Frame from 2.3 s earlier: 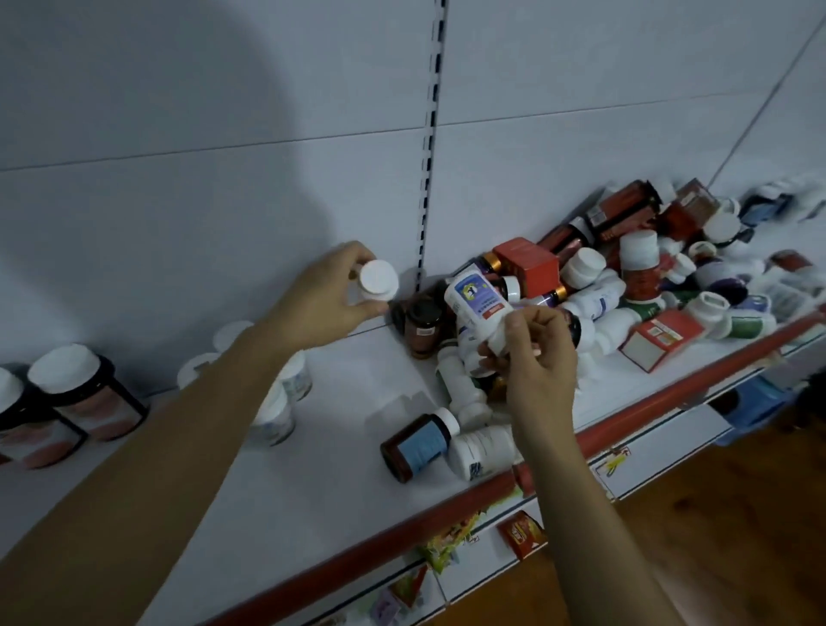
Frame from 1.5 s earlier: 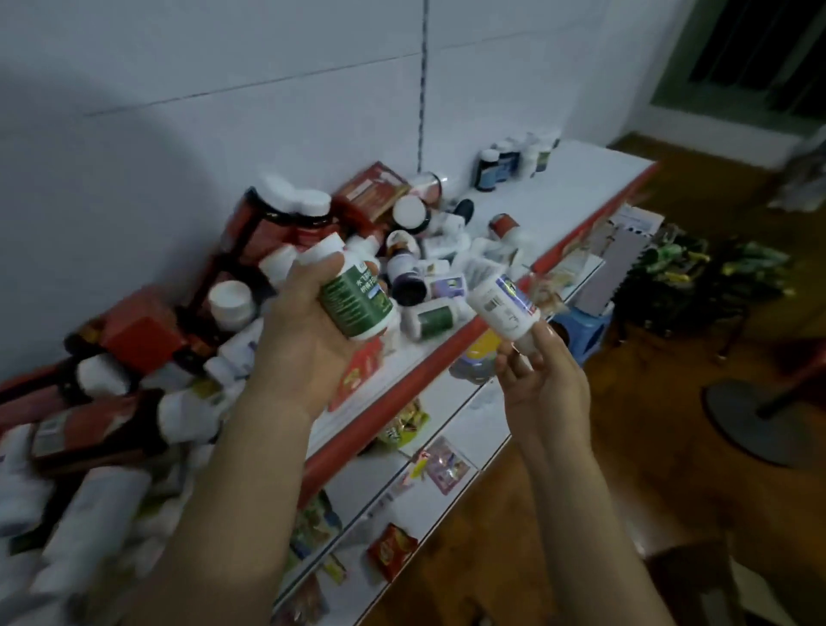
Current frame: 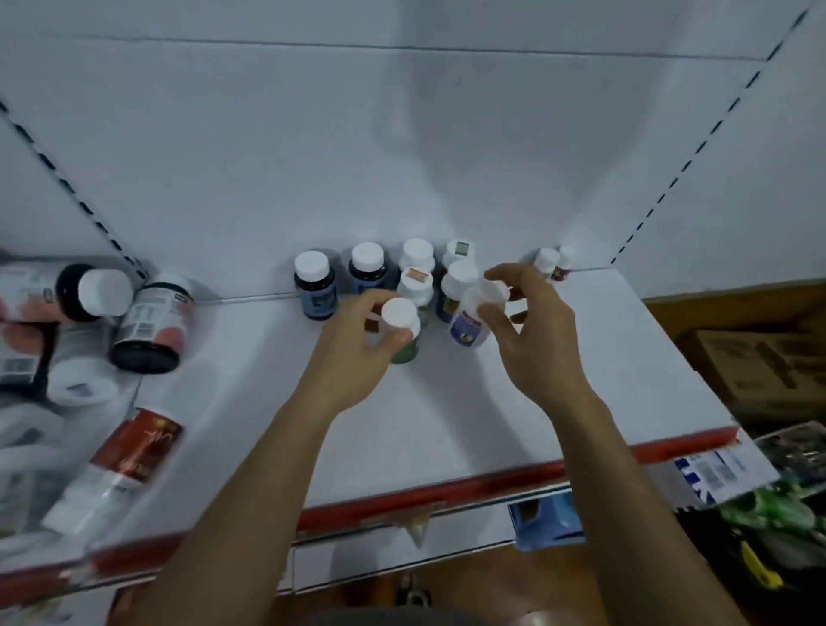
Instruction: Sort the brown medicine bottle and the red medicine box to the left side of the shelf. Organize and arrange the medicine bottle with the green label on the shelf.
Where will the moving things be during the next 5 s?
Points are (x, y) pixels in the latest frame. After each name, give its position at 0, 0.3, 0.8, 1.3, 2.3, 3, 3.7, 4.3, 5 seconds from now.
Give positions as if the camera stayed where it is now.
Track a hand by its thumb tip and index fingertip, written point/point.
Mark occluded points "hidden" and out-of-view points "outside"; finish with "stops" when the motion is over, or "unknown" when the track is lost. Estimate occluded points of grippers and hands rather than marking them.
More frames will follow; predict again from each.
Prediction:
white bottle with green label: (400, 329) (423, 328) stops
white bottle with blue-purple label: (475, 315) (459, 329) stops
white jar with gold-trimmed label: hidden hidden hidden (6, 497) outside outside outside stops
left hand: (406, 330)/(402, 300) (423, 332)/(413, 296) (21, 403)/(29, 375) outside unknown
right hand: (487, 304)/(490, 274) (469, 332)/(469, 301) (250, 319)/(234, 286) outside outside outside outside outside outside

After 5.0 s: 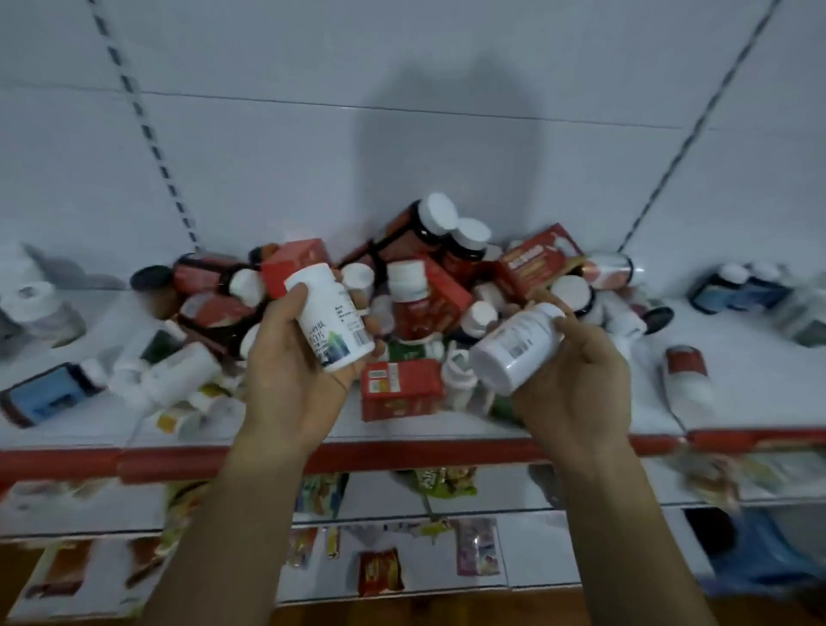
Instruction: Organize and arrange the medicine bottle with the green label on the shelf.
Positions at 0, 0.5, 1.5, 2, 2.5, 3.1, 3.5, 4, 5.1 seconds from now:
white bottle with teal graphic: (329, 316) (760, 356) outside outside outside outside outside outside hidden
white bottle with blue stripe: (518, 347) outside outside outside outside outside outside outside hidden
dark bottle with pink label: (607, 271) (607, 271) (607, 271) (607, 271) (607, 271) (607, 271) (607, 271) (638, 249) outside
dark bottle with pink label: (630, 303) (630, 303) (630, 303) (630, 303) (630, 303) (630, 303) (633, 307) (720, 298) (180, 426)
left hand: (307, 288)/(347, 273) (766, 313)/(794, 316) outside outside outside (728, 375)/(692, 349) (689, 329)/(663, 303) (637, 276)/(642, 229) outside
right hand: (545, 315)/(533, 298) outside outside outside outside (764, 301)/(750, 282) (645, 300)/(635, 273) (731, 301)/(727, 277) (219, 382)/(153, 398)

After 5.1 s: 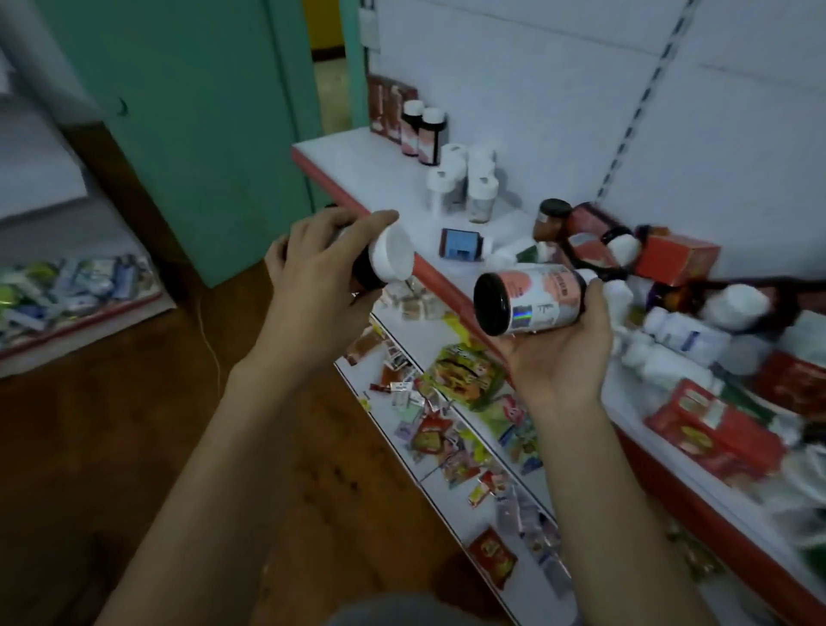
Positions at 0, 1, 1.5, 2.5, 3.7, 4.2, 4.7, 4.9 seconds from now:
dark bottle with pink label: (377, 259) (345, 123) (388, 129) stops
dark bottle with pink label: (532, 299) (389, 138) (410, 138) stops
brown bottle with blue label: (465, 245) (465, 245) (465, 245) (468, 211) stops
dark bottle with red Fe label: hidden hidden (591, 228) (591, 228) (610, 216) (473, 82) (343, 109) (353, 137)
dark bottle with red Fe label: hidden hidden hidden (539, 211) (590, 249) (551, 150) (381, 109) (388, 132)
left hand: (383, 289)/(386, 216) (356, 124)/(348, 99) (384, 130)/(385, 103) (429, 172)/(440, 162) (586, 229)/(632, 199) (464, 85)/(486, 80) (349, 117)/(341, 87) (356, 142)/(356, 118)
right hand: (588, 286)/(538, 269) (386, 118)/(398, 113) (395, 126)/(414, 106) (456, 216)/(479, 202) (580, 271)/(633, 251) (556, 157)/(573, 164) (390, 98)/(406, 92) (381, 118)/(402, 112)

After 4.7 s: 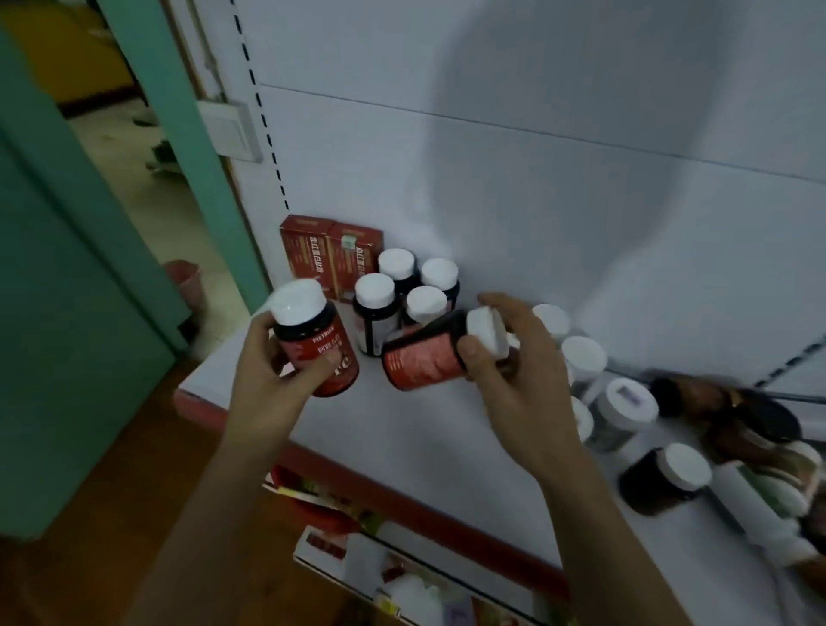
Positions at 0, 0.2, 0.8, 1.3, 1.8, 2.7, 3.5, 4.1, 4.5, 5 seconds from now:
dark bottle with red Fe label: (314, 338) (330, 357) (386, 340) (384, 354) stops
brown bottle with orange cap: (690, 395) (690, 395) (690, 395) (690, 395) (715, 404) outside hidden outside outside outside
brown bottle with orange cap: (752, 428) (752, 428) (752, 428) (745, 420) outside outside hidden outside outside outside
left hand: (339, 354)/(297, 302) (343, 370)/(319, 322) (415, 345)/(416, 314) (655, 392)/(670, 370) (702, 419)/(698, 391) outside unknown
right hand: (467, 337)/(478, 306) (416, 347)/(443, 316) (560, 394)/(581, 376) (723, 425)/(753, 381) outside outside unknown

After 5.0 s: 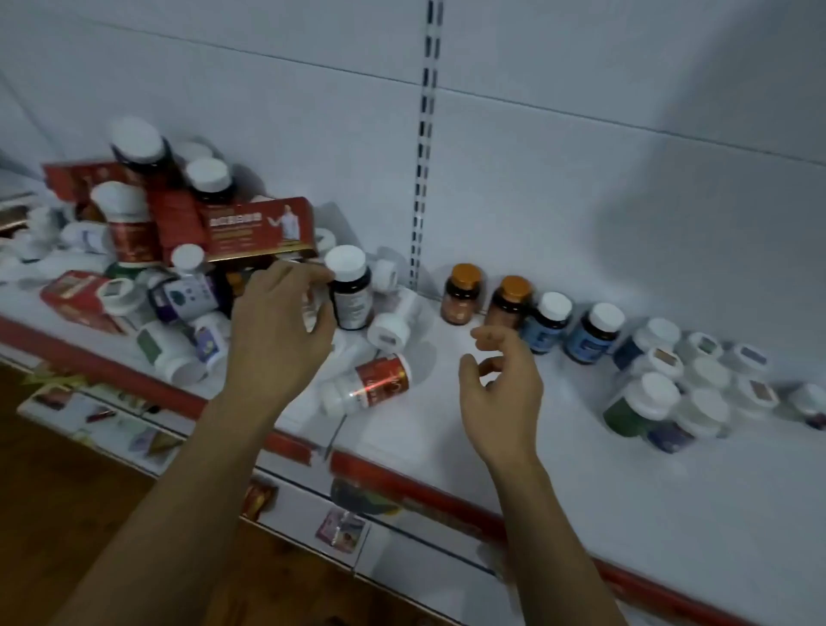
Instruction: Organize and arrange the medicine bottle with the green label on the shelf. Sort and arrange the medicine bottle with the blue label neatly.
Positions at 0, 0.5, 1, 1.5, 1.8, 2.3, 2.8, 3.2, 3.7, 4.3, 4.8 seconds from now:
brown bottle with blue label: outside outside outside outside outside outside (27, 228) (229, 305) (382, 270) (552, 340) (540, 340)
brown bottle with orange cap: (461, 293) (461, 293) (461, 293) (461, 293) (461, 293) (461, 293) (461, 293) (461, 293) (461, 293) (461, 293) (458, 275)
brown bottle with orange cap: (3, 229) (3, 229) (3, 229) outside outside outside (91, 357) (352, 516) (472, 326) (490, 304) (527, 317)
left hand: (324, 303)/(324, 278) outside outside outside outside outside outside (150, 262)/(197, 268) (370, 227)/(379, 234) (571, 342)/(572, 317) (544, 329)/(539, 287)
right hand: (470, 356)/(473, 331) (154, 273)/(138, 256) outside outside outside outside (70, 357)/(89, 345) (352, 546)/(360, 529) (463, 324)/(493, 299) (684, 380)/(697, 364) (613, 331)/(592, 293)

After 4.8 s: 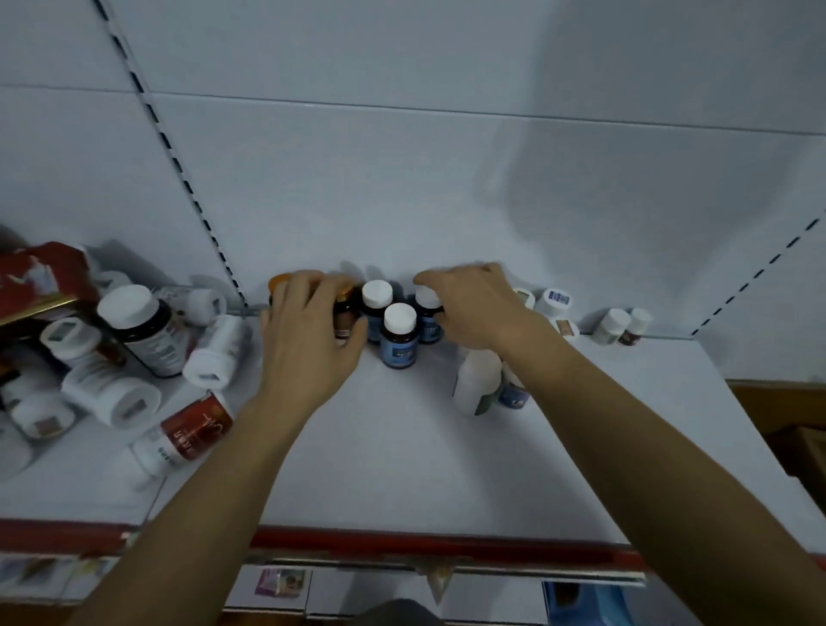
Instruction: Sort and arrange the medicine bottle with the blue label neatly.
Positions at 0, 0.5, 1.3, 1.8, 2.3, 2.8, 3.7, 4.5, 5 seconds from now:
brown bottle with orange cap: (341, 316) (305, 322) (308, 319) stops
dark bottle with blue label: (429, 315) (401, 296) (387, 307) (387, 307) (387, 307) hidden hidden hidden hidden
white jar with gold-trimmed label: (111, 394) (111, 394) (123, 394) (129, 394) outside outside outside outside hidden
white jar with gold-trimmed label: (217, 351) (217, 351) (217, 351) (204, 333) (98, 313) outside outside outside outside
left hand: (365, 323)/(350, 283) (323, 342)/(304, 281) (125, 366)/(151, 346) (109, 421)/(150, 361) outside outside outside outside outside
right hand: (441, 307)/(416, 275) (410, 334)/(388, 281) (276, 362)/(244, 325) (213, 357)/(187, 318) (77, 309)/(136, 292) outside outside outside outside

